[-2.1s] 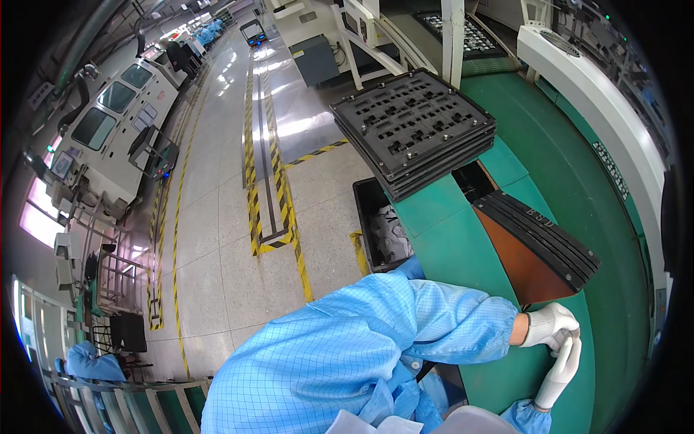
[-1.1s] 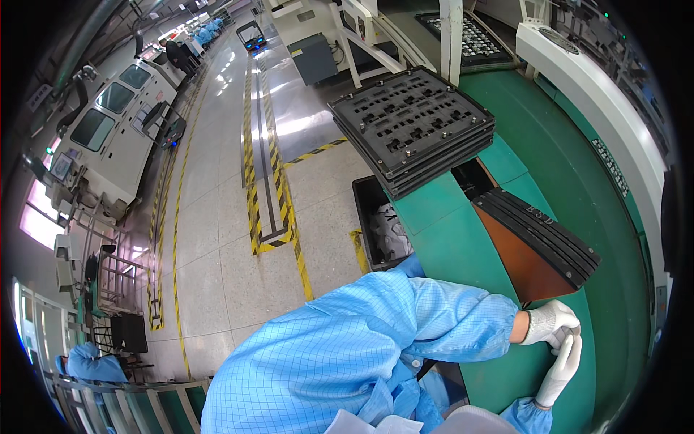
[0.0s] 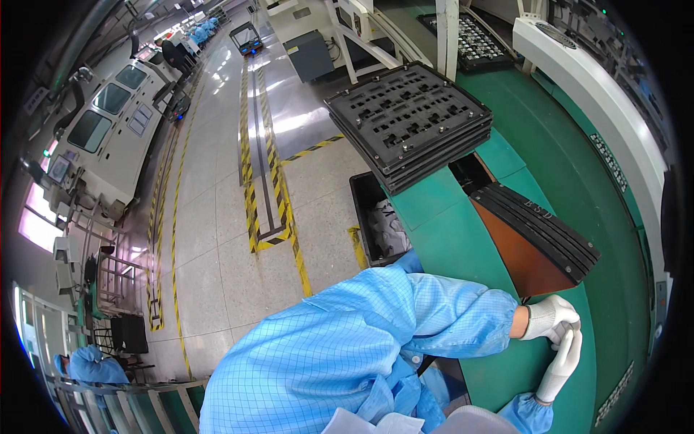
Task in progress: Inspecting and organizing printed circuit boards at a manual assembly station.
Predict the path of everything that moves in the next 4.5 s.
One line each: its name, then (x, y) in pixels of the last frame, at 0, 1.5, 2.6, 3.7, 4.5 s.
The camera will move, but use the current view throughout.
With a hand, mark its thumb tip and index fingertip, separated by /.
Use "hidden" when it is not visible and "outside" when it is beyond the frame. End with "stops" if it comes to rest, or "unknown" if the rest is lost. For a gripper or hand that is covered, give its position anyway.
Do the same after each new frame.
left hand: (576, 315)/(575, 326) (574, 316)/(574, 326) (568, 298)/(568, 311) (568, 298)/(568, 310) (378, 135)/(388, 117)

